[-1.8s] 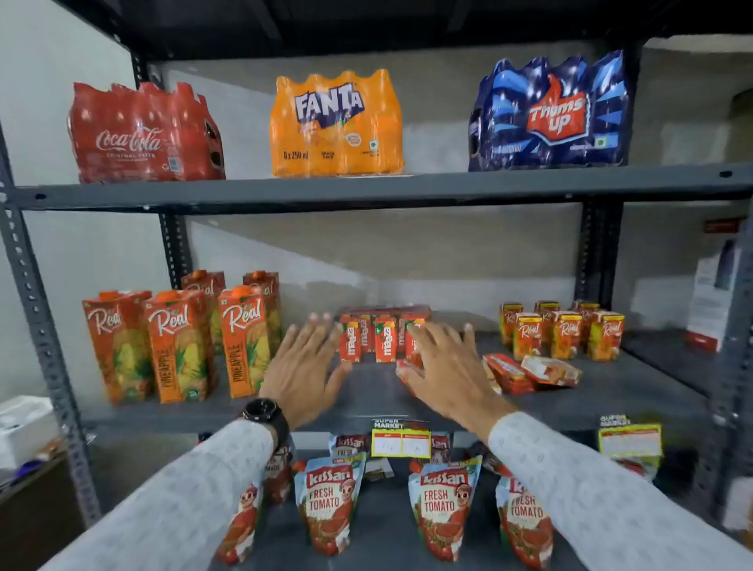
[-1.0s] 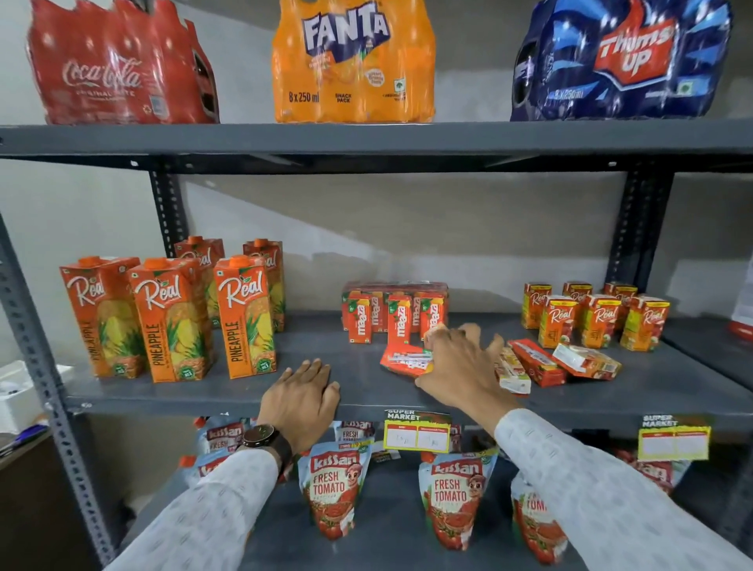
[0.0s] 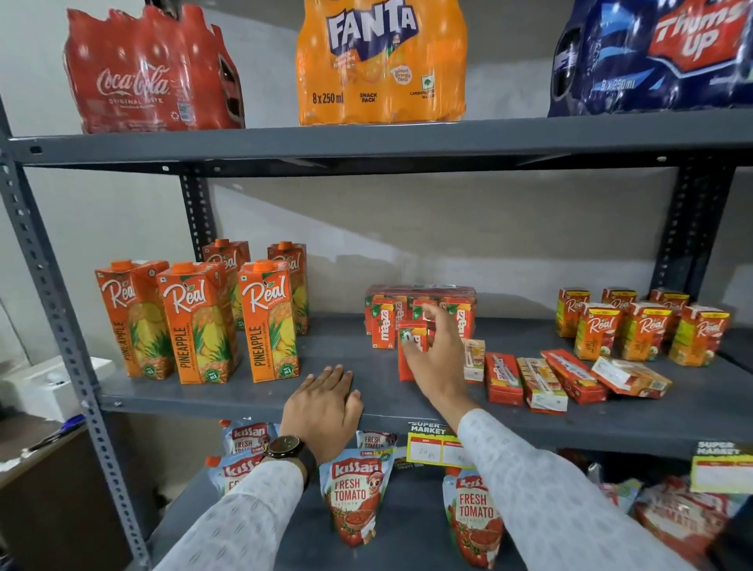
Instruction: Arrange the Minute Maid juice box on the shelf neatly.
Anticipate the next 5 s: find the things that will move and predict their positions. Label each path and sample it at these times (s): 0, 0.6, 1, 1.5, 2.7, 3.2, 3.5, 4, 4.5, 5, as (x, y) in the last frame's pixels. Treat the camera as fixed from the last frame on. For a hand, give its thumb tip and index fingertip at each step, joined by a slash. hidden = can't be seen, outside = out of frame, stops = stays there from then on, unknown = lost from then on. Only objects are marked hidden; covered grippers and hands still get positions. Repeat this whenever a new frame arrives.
small red Maaza juice box: (412, 351) (400, 356) (387, 347) stops
small orange Real juice box: (473, 360) (473, 360) (473, 360) (473, 360) (439, 362) (430, 352) (433, 348) (431, 345) (424, 353) (435, 339)
left hand: (353, 391)/(349, 369) (352, 392)/(348, 372) (352, 392)/(348, 371) (352, 393)/(349, 372) (352, 393)/(348, 372) (350, 392)/(348, 372) (349, 395)/(347, 379) (349, 395)/(347, 378) (363, 395)/(358, 376) (378, 398)/(370, 379)
right hand: (400, 337)/(421, 307) (381, 351)/(420, 316) (383, 355)/(396, 332) (385, 357)/(390, 331) (443, 373)/(459, 338) (417, 352)/(446, 312) (411, 353)/(446, 321) (410, 357)/(442, 324) (416, 354)/(445, 318) (411, 346)/(443, 307)

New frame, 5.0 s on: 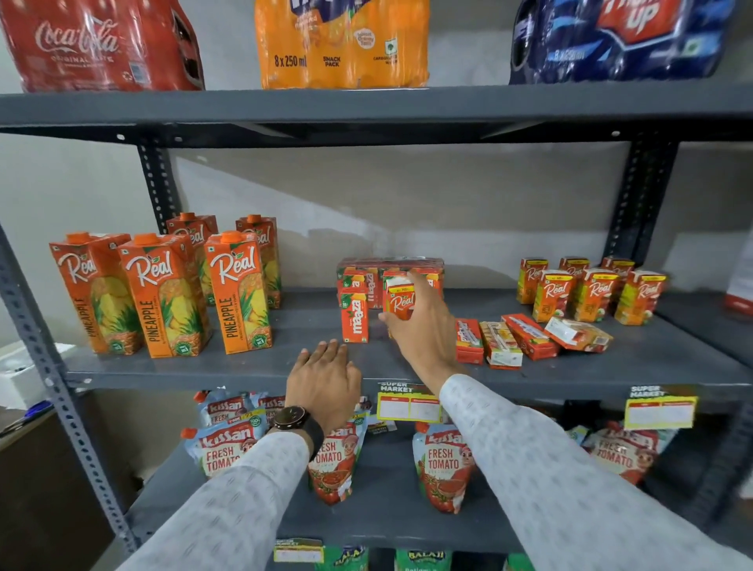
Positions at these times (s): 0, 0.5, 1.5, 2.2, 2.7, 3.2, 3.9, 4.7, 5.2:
small orange Real juice box: (401, 304) (657, 298) (671, 319) stops
small red Maaza juice box: (468, 340) (468, 340) (468, 340) (432, 333) (413, 321) (415, 321) (415, 319) (404, 318) (395, 318)
left hand: (349, 362)/(342, 346) (372, 366)/(362, 349) stops
right hand: (379, 312)/(409, 275) (635, 308)/(672, 302) (471, 324)/(493, 326) (428, 346)/(459, 340) (419, 319)/(417, 282) (398, 329)/(431, 301) (393, 332)/(429, 304) (401, 330)/(418, 308) (393, 328)/(404, 312)

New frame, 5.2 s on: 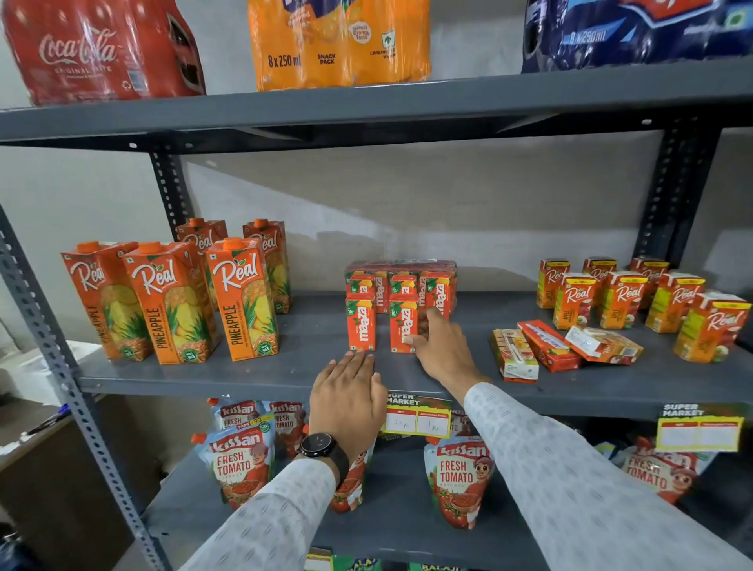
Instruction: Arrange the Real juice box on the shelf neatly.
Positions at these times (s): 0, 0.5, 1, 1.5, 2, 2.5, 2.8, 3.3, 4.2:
small orange Real juice box: (515, 354) (515, 354) (510, 347) (474, 329) (452, 327) (457, 323) stops
left hand: (376, 374)/(368, 360) (401, 371)/(397, 369) (416, 379)/(402, 367) stops
right hand: (401, 335)/(412, 318) (454, 337)/(457, 324) (496, 353)/(533, 369) (483, 331)/(488, 299) (459, 323)/(451, 292) (434, 334)/(469, 298) (435, 329)/(476, 295) (443, 328)/(477, 297) (436, 329)/(480, 307)

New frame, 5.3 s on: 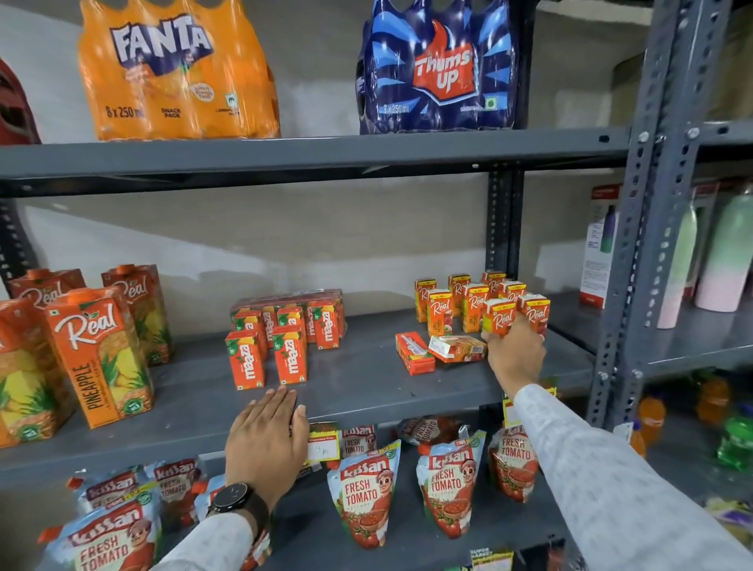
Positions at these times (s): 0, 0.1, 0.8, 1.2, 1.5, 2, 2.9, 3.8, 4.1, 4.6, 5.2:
small red Maaza juice box: (414, 352) (414, 352) (407, 348) (371, 367) (366, 347) (368, 347) (364, 346) (332, 349) stops
small orange Real juice box: (458, 348) (458, 348) (458, 348) (458, 348) (458, 348) (458, 348) (458, 348) (458, 348) (458, 348) (441, 359) (417, 334)
left hand: (300, 410)/(290, 397) (300, 410)/(290, 397) (300, 409)/(291, 397) (300, 409)/(292, 403) (299, 407)/(292, 401) (299, 409)/(292, 403) (298, 409)/(291, 402) (298, 405)/(292, 400) (298, 406)/(291, 394) (360, 405)/(346, 383) (361, 407)/(347, 388)
right hand: (483, 331)/(503, 320) (483, 332)/(504, 321) (394, 360)/(427, 348) (370, 374)/(394, 350) (365, 356)/(369, 323) (348, 348)/(386, 316) (343, 357)/(380, 327) (330, 360)/(338, 343) (332, 361)/(340, 338) (459, 354)/(439, 343) (402, 346)/(423, 326)

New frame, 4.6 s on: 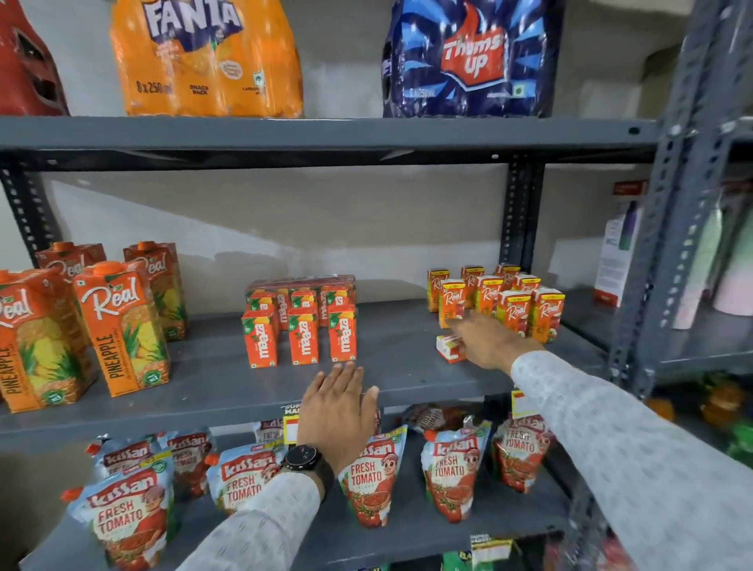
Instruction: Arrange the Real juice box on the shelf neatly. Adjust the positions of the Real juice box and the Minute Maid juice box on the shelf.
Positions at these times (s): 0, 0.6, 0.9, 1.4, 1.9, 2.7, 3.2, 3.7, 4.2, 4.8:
small orange Real juice box: (546, 316) (546, 316) (546, 316) (546, 316) (546, 316) (546, 316) (546, 316) (544, 315) (536, 317) (554, 335)
small orange Real juice box: (514, 314) (514, 314) (514, 314) (514, 314) (514, 314) (514, 314) (514, 314) (514, 314) (514, 319) (528, 337)
small orange Real juice box: (453, 347) (429, 320) (430, 320) (432, 321) (430, 321) (471, 317) (472, 320) (475, 318) (490, 320) (501, 339)
left hand: (372, 388)/(358, 366) (372, 390)/(359, 371) (372, 390)/(358, 375) (373, 391)/(358, 375) (373, 391)/(358, 373) (374, 393)/(358, 366) (394, 383)/(376, 391) (486, 332)/(461, 305) (501, 328)/(482, 309) (513, 349)/(494, 329)
right hand: (471, 343)/(451, 332) (414, 333)/(436, 315) (409, 333)/(442, 313) (419, 334)/(442, 309) (406, 329)/(449, 308) (450, 329)/(494, 311) (529, 343)/(537, 320) (541, 313)/(557, 291) (532, 315)/(535, 298) (548, 333)/(550, 314)

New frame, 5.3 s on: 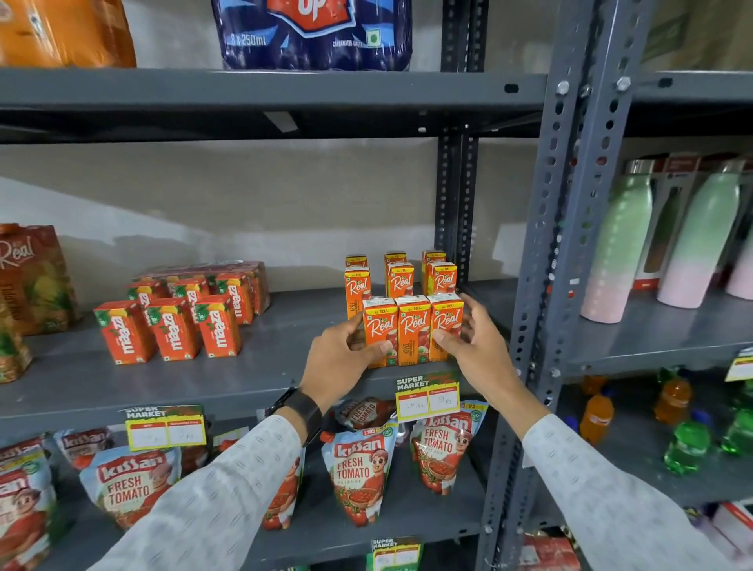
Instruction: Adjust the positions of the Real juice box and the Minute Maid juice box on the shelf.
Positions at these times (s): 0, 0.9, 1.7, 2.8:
small red Maaza juice box: (125, 332) (125, 332) (129, 333) (95, 361)
small red Maaza juice box: (173, 330) (173, 330) (161, 331) (134, 358)
small red Maaza juice box: (219, 326) (219, 326) (196, 329) (177, 354)
left hand: (391, 344)/(375, 317) (105, 340)/(66, 302) (141, 341)/(146, 317) (90, 374)/(100, 331)
right hand: (434, 331)/(453, 295) (215, 333)/(245, 295) (173, 330)/(193, 304) (155, 355)/(197, 316)

